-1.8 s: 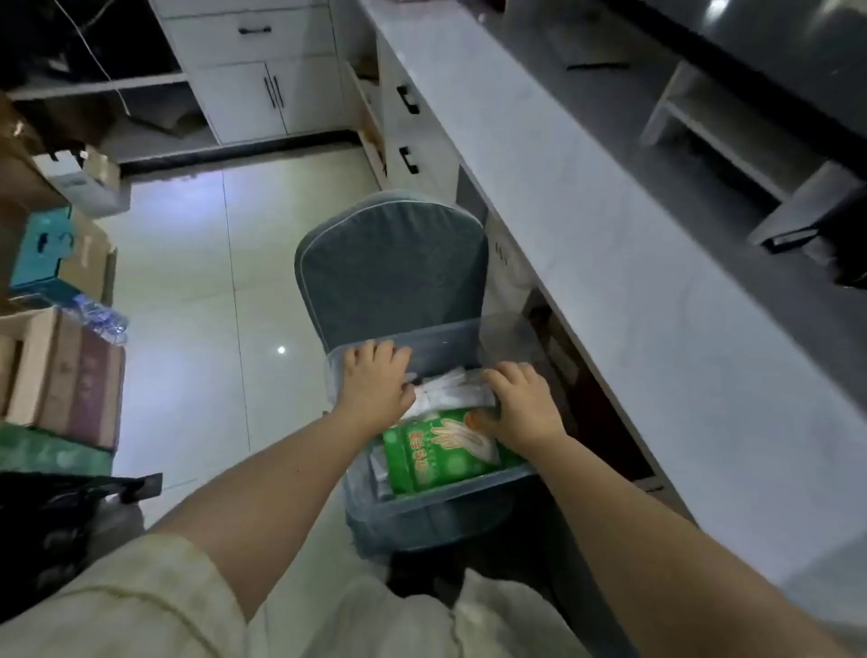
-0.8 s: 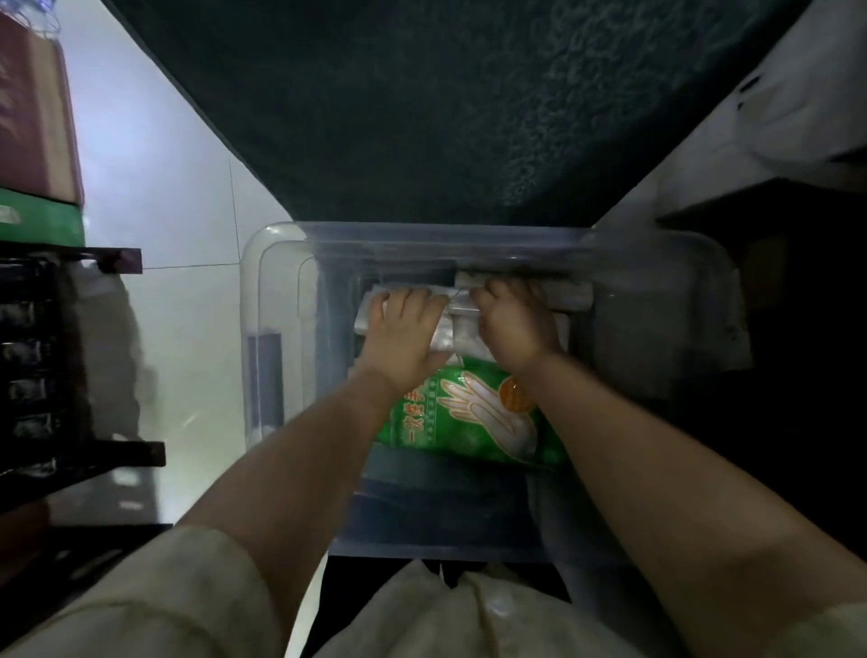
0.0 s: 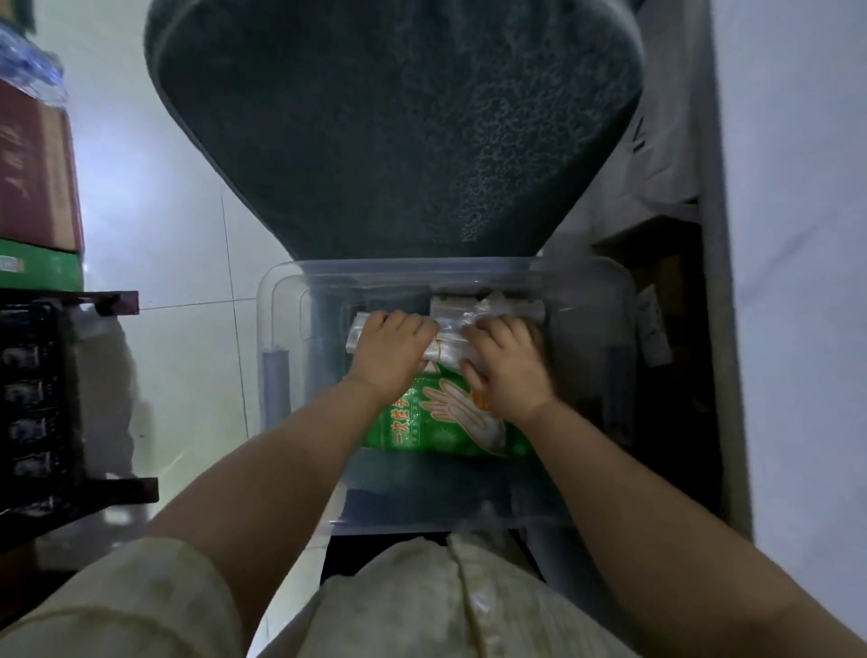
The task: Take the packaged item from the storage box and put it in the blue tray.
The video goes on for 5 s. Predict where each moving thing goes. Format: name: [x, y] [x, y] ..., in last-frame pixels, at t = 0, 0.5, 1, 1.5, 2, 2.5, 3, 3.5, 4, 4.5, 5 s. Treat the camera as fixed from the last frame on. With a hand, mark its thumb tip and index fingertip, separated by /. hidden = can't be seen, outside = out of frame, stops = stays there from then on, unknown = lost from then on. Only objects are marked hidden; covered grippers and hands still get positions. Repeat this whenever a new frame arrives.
small rubber-banded bundle of white bags: [444, 341] [422, 388] outside hidden hidden outside outside hidden outside outside outside
left hand: [422, 360]/[427, 331] [394, 384]/[410, 343] outside/[602, 650] unknown
right hand: [466, 362]/[470, 333] [520, 448]/[540, 397] outside unknown

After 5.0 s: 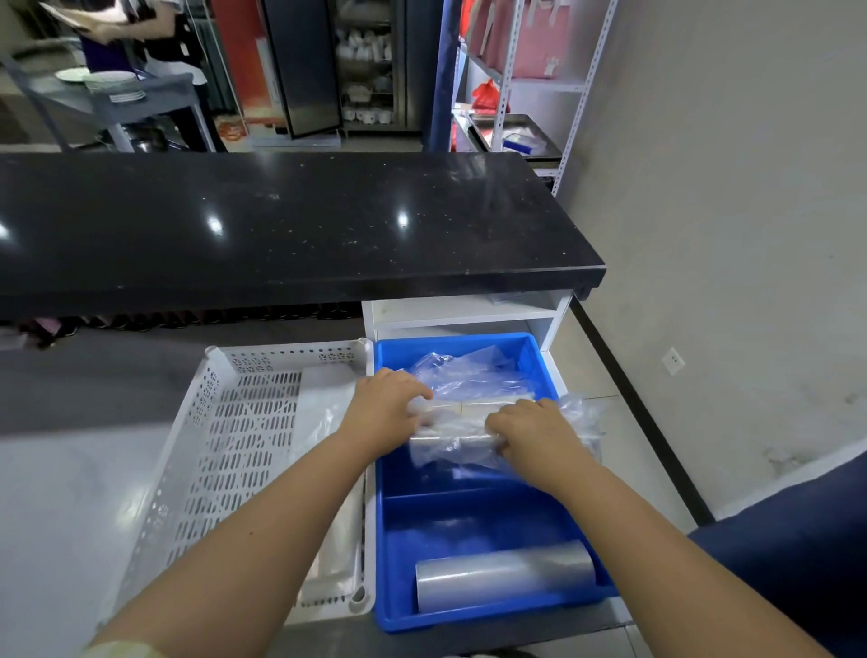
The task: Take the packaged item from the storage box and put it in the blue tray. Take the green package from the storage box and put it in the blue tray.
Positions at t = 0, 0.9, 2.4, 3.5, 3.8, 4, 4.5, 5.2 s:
bundle in crinkled clear wrapping: [488, 438] [468, 472] hidden hidden hidden hidden hidden [474, 464]
green disposable glove package: hidden hidden outside outside outside outside outside [108, 587]
left hand: [424, 412]/[431, 396] [434, 442]/[421, 402] outside outside outside outside outside [81, 567]/[78, 532]
right hand: [507, 443]/[499, 441] [472, 452]/[463, 430] outside outside outside outside outside [244, 564]/[227, 525]

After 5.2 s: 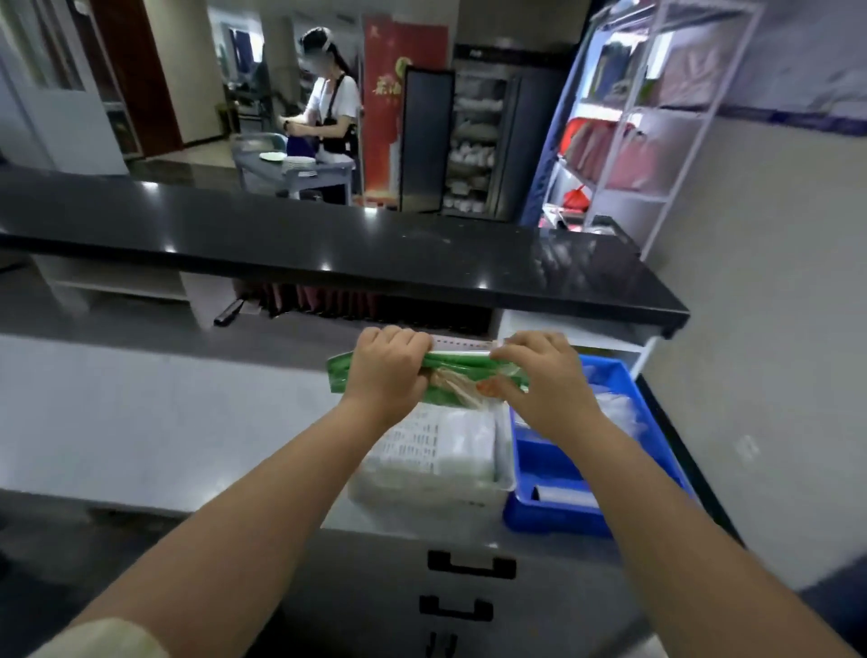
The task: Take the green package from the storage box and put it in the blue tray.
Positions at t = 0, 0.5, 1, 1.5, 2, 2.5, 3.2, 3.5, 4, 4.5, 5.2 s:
green disposable glove package: [444, 376] [554, 337] [571, 323] [570, 325] [568, 323] [561, 318] [570, 320] [592, 338] [572, 354] stops
loose clear plastic gloves: hidden [554, 384] [554, 384] [554, 384] [545, 385] [546, 386] [583, 373] [609, 371] [603, 365] [596, 360] [583, 365]
left hand: [413, 377]/[419, 358] [533, 336]/[538, 320] [557, 323]/[559, 311] [557, 325]/[556, 312] [557, 320]/[557, 308] [549, 312]/[549, 302] [560, 316]/[557, 305] [588, 335]/[582, 325] [562, 354]/[558, 341] [554, 351]/[557, 331] [546, 381]/[547, 388]
right hand: [502, 384]/[498, 362] [626, 394]/[615, 378] [595, 382]/[584, 376] [570, 407]/[560, 390] [555, 398]/[544, 375] [566, 396]/[542, 389] [589, 385]/[580, 374] [625, 395]/[616, 382] [617, 385]/[605, 378] [613, 384]/[603, 377] [590, 389]/[579, 380]

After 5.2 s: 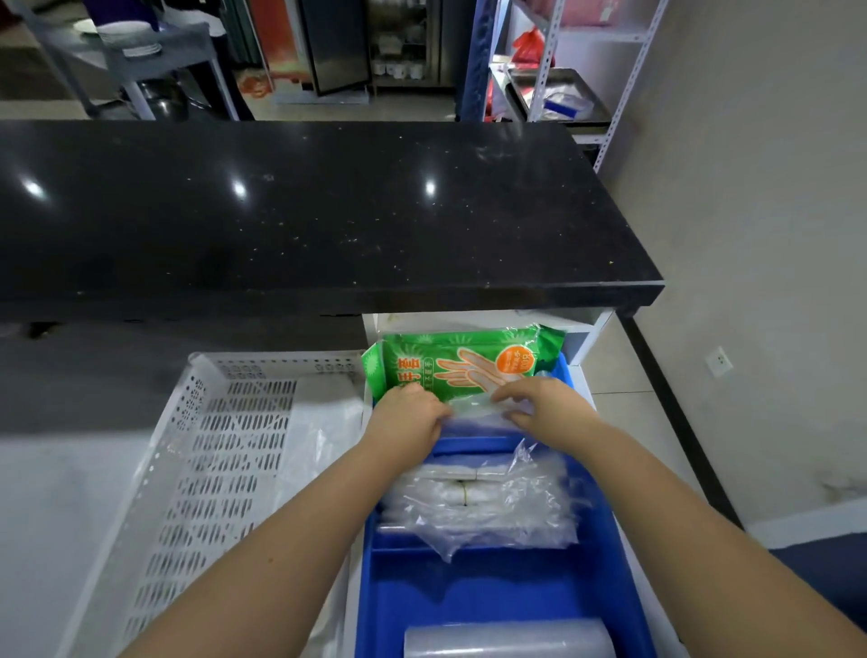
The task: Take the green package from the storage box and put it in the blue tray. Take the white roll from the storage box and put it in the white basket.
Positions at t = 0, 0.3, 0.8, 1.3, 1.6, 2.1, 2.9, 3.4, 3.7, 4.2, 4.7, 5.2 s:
loose clear plastic gloves: [477, 412] [472, 423] [474, 427] stops
left hand: [435, 415]/[442, 418] [457, 430]/[453, 420] [458, 442]/[448, 454] [432, 415]/[433, 380] [267, 518]/[258, 476] outside outside outside outside outside outside outside
right hand: [504, 415]/[490, 399] [493, 424]/[497, 442] [476, 447]/[487, 453] [458, 421]/[451, 390] [312, 511]/[291, 475] outside outside outside outside outside outside outside

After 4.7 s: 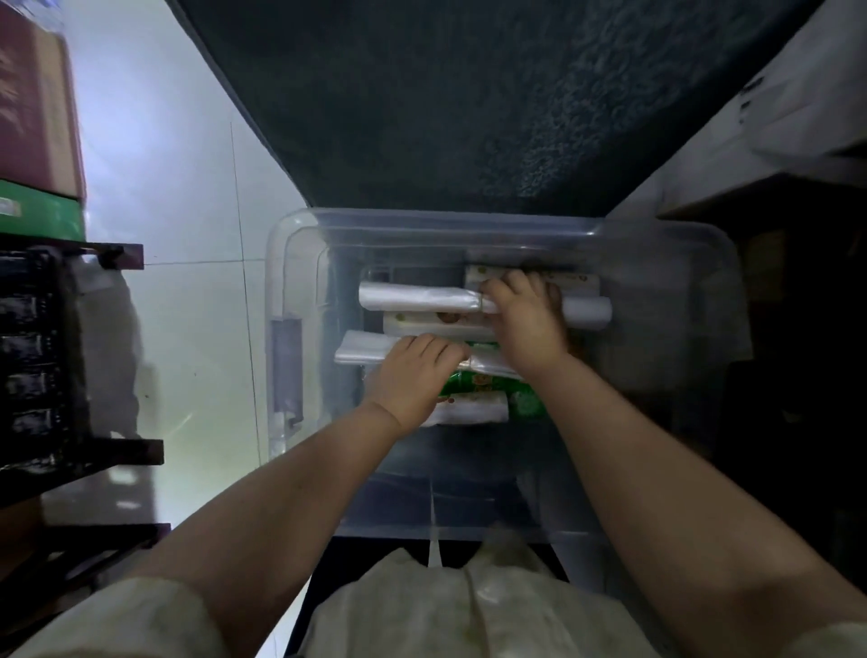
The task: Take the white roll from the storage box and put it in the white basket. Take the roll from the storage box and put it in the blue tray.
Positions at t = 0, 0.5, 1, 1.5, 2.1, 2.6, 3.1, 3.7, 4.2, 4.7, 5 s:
long banded bundle of white bags: [482, 301] [565, 354] hidden hidden hidden hidden outside outside outside stops
long banded bundle of white bags: [458, 357] [507, 466] hidden hidden hidden hidden outside hidden hidden hidden hidden
left hand: [424, 386]/[454, 361] [461, 464]/[508, 428] unknown
right hand: [503, 315]/[486, 292] [590, 389]/[575, 315] unknown

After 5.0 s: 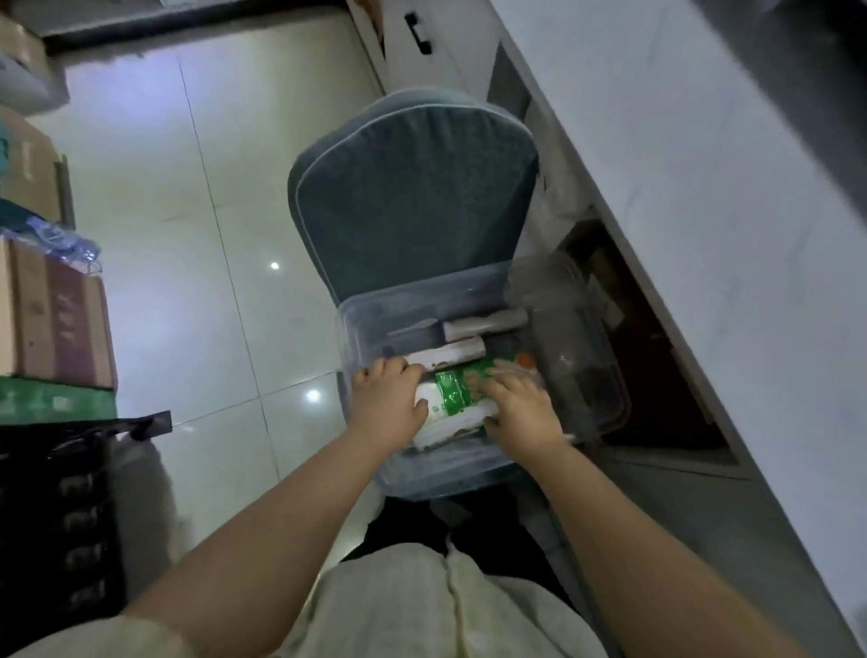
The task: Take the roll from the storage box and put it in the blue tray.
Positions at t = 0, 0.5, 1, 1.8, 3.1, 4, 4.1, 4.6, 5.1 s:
white roll with printed label: [440, 357] [440, 357] [446, 355] [600, 360] outside outside outside outside outside
white roll with printed label: [455, 425] [455, 425] [455, 421] [553, 421] outside outside stops
left hand: [423, 397]/[421, 368] [422, 386]/[423, 351] [433, 367]/[430, 342] [555, 374]/[586, 328] outside outside outside outside outside
right hand: [487, 419]/[480, 383] [464, 423]/[457, 396] [481, 416]/[462, 400] [561, 470]/[583, 424] outside outside outside outside outside

